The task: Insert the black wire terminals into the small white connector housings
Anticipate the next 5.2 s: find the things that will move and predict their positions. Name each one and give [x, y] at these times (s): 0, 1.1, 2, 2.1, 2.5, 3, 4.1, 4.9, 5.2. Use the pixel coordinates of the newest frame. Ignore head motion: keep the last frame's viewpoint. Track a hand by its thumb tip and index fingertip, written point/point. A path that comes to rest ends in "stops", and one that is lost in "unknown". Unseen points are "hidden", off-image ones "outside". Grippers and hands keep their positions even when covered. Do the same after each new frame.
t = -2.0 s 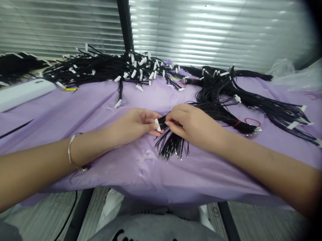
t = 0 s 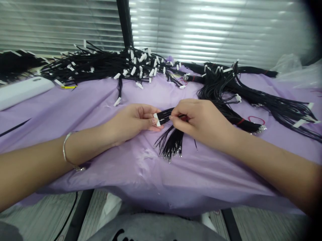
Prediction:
white connector with black wires: [162, 117] [162, 120] [160, 112] [159, 112] [160, 112] [158, 109] [162, 117] [161, 119] [161, 119]
black wire with metal terminal: hidden hidden hidden hidden hidden [161, 137] [170, 119] [167, 121] [167, 121]
left hand: [160, 124]/[165, 115] [163, 125]/[169, 121] [161, 116]/[166, 113] [159, 115]/[164, 112] [160, 117]/[164, 113] [154, 111]/[157, 109] [160, 120]/[165, 116] [159, 123]/[166, 118] [159, 124]/[165, 117]
right hand: [174, 119]/[173, 122] [171, 121]/[171, 126] [168, 128]/[165, 128] [166, 132]/[162, 131] [166, 133]/[164, 132] [165, 136]/[162, 136] [176, 119]/[175, 123] [171, 119]/[172, 125] [170, 120]/[172, 125]

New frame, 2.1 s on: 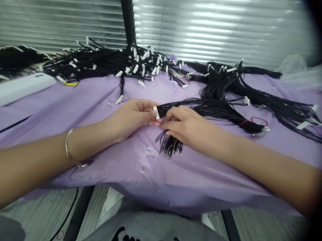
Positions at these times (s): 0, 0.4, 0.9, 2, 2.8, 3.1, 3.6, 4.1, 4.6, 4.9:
white connector with black wires: [162, 110] [163, 110] [160, 107] [164, 115] [163, 117] [163, 118] [162, 118] [163, 116] stops
black wire with metal terminal: hidden hidden [163, 136] [172, 118] [169, 120] [169, 120] [167, 121] [171, 115] hidden hidden
black wire with metal terminal: hidden hidden hidden hidden hidden hidden hidden hidden [164, 133] [165, 125]
left hand: [162, 113]/[167, 110] [162, 115]/[166, 111] [157, 109]/[159, 107] [163, 119]/[168, 114] [161, 122]/[168, 116] [162, 123]/[168, 116] [162, 124]/[169, 116] [163, 126]/[170, 117] [160, 118]/[165, 115] [160, 118]/[165, 113]
right hand: [168, 131]/[164, 130] [168, 131]/[166, 131] [167, 135]/[163, 134] [179, 118]/[177, 122] [174, 118]/[174, 124] [173, 119]/[174, 124] [170, 119]/[170, 124] [180, 113]/[169, 110] [173, 138]/[165, 131] [170, 128]/[166, 125]

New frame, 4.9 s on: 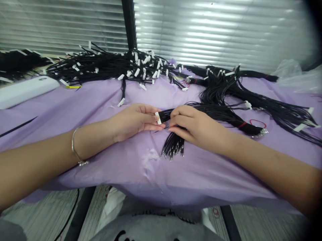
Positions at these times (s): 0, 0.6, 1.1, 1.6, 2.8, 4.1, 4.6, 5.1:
white connector with black wires: [164, 116] [164, 117] [164, 119] [164, 119] [164, 120] [208, 79] [266, 66] hidden
black wire with metal terminal: [166, 127] [170, 120] [169, 122] [168, 125] [168, 125] hidden hidden hidden
left hand: [162, 120]/[167, 116] [164, 121]/[168, 117] [164, 123]/[170, 119] [164, 126]/[173, 120] [163, 124]/[169, 119] [208, 118]/[196, 105] [201, 120]/[191, 112] [173, 125]/[174, 106]
right hand: [171, 130]/[167, 128] [174, 121]/[172, 122] [171, 121]/[169, 123] [171, 124]/[170, 127] [172, 124]/[170, 127] [251, 65]/[238, 65] [264, 88]/[265, 68] [217, 82]/[221, 70]

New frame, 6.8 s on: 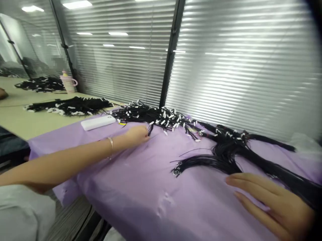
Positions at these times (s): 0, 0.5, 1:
white connector with black wires: [150, 129] [149, 108] [147, 90]

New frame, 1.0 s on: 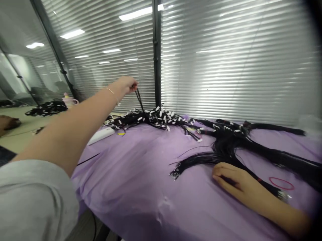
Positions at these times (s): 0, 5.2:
left hand: [139, 85]/[138, 82] [136, 93]/[135, 100]
right hand: [215, 177]/[215, 182] [215, 186]/[218, 190]

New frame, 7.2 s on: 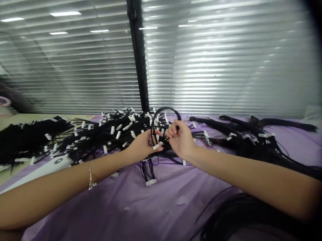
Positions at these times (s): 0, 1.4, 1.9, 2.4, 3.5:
white connector with black wires: [164, 109] [220, 146] [236, 152] [246, 152] [255, 130]
pile of black wire harnesses with white connectors: [124, 134] hidden hidden hidden [149, 127]
right hand: [174, 120]/[178, 133] [223, 122]/[239, 133] [241, 127]/[256, 140] [245, 128]/[260, 141] [253, 117]/[272, 131]

